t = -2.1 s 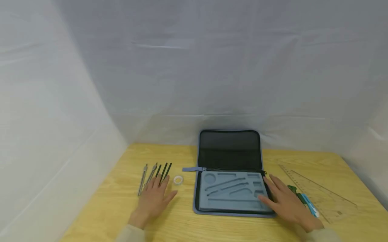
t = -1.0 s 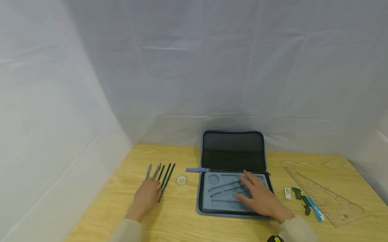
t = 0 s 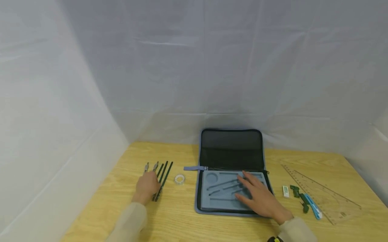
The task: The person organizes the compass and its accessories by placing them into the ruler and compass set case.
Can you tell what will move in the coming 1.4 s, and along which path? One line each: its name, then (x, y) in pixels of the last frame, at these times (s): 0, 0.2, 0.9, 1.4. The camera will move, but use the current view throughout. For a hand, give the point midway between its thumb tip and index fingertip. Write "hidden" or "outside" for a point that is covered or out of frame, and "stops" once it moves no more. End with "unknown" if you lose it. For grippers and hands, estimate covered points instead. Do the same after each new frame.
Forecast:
green pencil: (161, 179) (159, 180) (171, 169) (207, 171)
left hand: (154, 183) (153, 183) (164, 180) (191, 178)
right hand: (230, 183) (230, 184) (235, 183) (252, 180)

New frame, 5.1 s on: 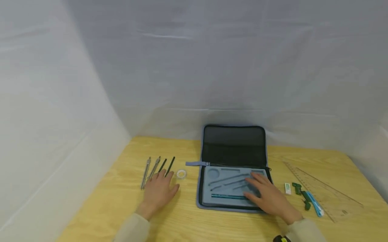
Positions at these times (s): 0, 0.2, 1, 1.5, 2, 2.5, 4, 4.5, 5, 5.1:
green pencil: (168, 171) (168, 171) (166, 175) (166, 176) (176, 172) (212, 180) (245, 197) (241, 196) stops
left hand: (171, 177) (166, 177) (158, 185) (156, 186) (163, 183) (188, 185) (215, 195) (209, 193) stops
right hand: (237, 184) (234, 183) (226, 183) (227, 185) (233, 184) (248, 184) (262, 192) (252, 198) stops

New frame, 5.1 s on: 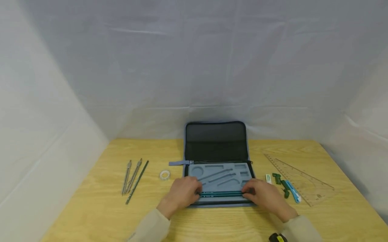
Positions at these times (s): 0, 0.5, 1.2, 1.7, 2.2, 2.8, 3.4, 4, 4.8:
green pencil: (138, 182) (138, 182) (138, 182) (138, 182) (129, 180) (133, 179) (143, 175) (186, 174) (223, 192)
left hand: (194, 191) (191, 186) (165, 176) (143, 178) (130, 186) (128, 191) (135, 189) (169, 182) (196, 193)
right hand: (235, 193) (235, 184) (224, 174) (213, 175) (201, 177) (201, 179) (208, 178) (229, 172) (244, 175)

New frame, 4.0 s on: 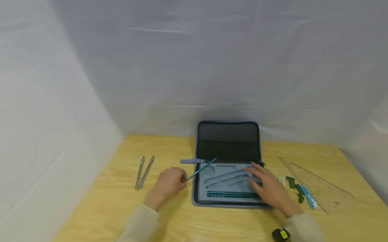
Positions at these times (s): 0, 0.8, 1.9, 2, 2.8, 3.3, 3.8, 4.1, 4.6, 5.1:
green pencil: (198, 172) (235, 193) (237, 192) (237, 193) (234, 192) (235, 192) (230, 193) stops
left hand: (180, 180) (206, 192) (209, 190) (207, 190) (207, 191) (207, 190) (200, 181) (190, 178) (173, 177) (167, 177)
right hand: (240, 173) (255, 177) (250, 183) (249, 186) (245, 194) (245, 192) (245, 179) (240, 179) (230, 179) (221, 179)

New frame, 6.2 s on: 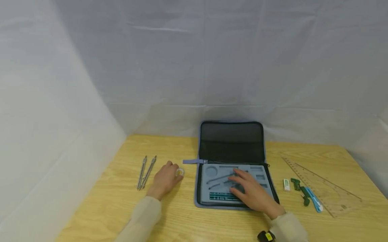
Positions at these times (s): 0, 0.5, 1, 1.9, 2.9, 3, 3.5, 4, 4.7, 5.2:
small white tape roll: (180, 172) (179, 172) (194, 167) (212, 172) stops
left hand: (176, 172) (175, 172) (190, 165) (208, 170) (203, 169) (203, 169) (205, 171) (203, 171) (203, 168) (195, 166)
right hand: (223, 182) (225, 182) (230, 182) (238, 182) (213, 173) (211, 171) (209, 171) (210, 170) (210, 169) (207, 168)

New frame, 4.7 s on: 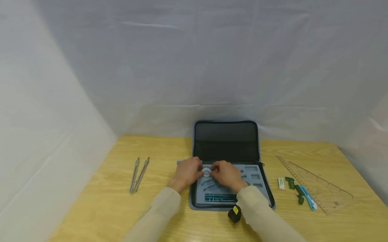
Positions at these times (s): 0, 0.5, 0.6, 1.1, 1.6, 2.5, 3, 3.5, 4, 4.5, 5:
silver metal compass: (141, 175) (141, 175) (141, 175) (141, 175) (141, 175) (143, 175) (152, 176) (186, 173) (221, 179) (236, 185) (238, 184)
left hand: (198, 169) (190, 167) (185, 166) (158, 167) (139, 173) (140, 175) (146, 176) (173, 171) (200, 177) (213, 184) (217, 182)
right hand: (205, 170) (202, 168) (200, 168) (185, 173) (176, 177) (178, 181) (186, 176) (204, 168) (223, 168) (235, 168) (241, 168)

